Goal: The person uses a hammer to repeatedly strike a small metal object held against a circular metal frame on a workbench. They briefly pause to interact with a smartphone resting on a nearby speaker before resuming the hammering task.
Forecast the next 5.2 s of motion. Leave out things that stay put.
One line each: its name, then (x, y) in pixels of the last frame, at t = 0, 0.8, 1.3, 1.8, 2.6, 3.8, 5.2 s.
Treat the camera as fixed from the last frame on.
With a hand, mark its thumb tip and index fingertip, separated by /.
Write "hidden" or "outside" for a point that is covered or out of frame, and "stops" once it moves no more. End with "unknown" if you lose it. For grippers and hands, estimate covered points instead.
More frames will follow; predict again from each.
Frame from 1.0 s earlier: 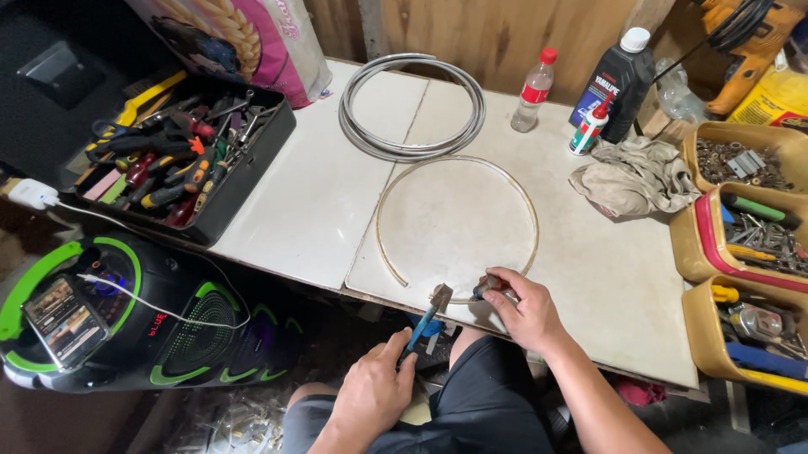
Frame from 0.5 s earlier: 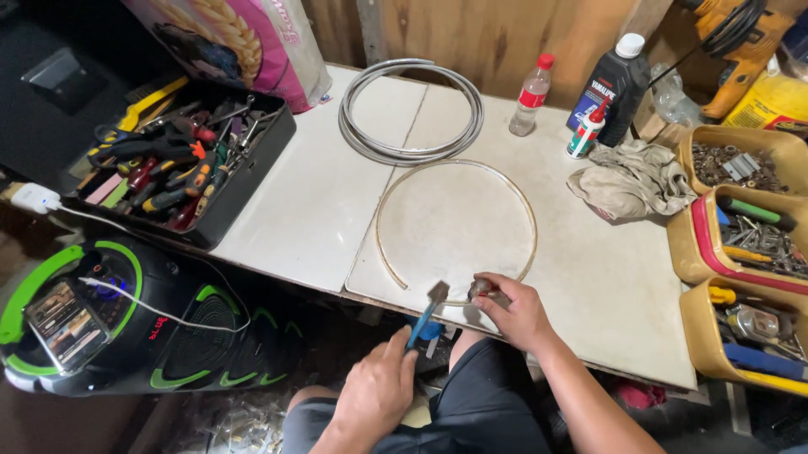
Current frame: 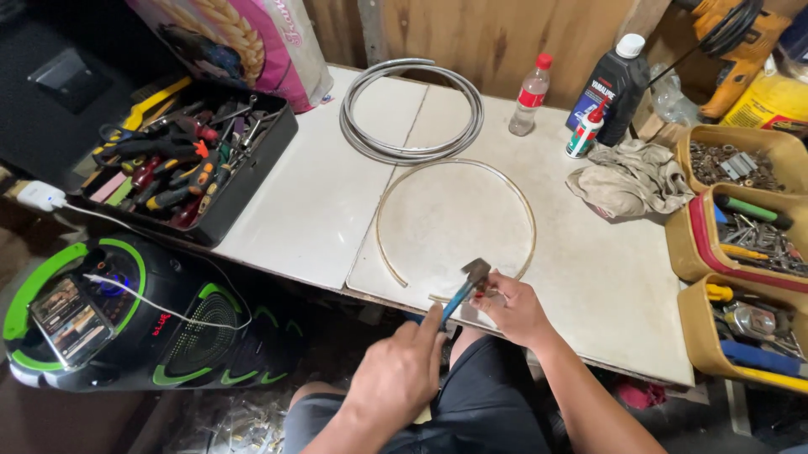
blue-handled hammer: (456, 300) (460, 303) (452, 305) (446, 298) (415, 318) stops
left hand: (443, 341)/(438, 305) (436, 354)/(448, 309) (434, 356)/(439, 315) (431, 343)/(433, 304) (397, 367)/(403, 327) (406, 369)/(409, 329) (406, 368)/(407, 328)
right hand: (472, 299)/(468, 291) (471, 301)/(467, 291) (470, 305)/(467, 295) (470, 304)/(468, 281) (496, 287)/(493, 277) (494, 287)/(502, 271) (469, 292)/(472, 271)

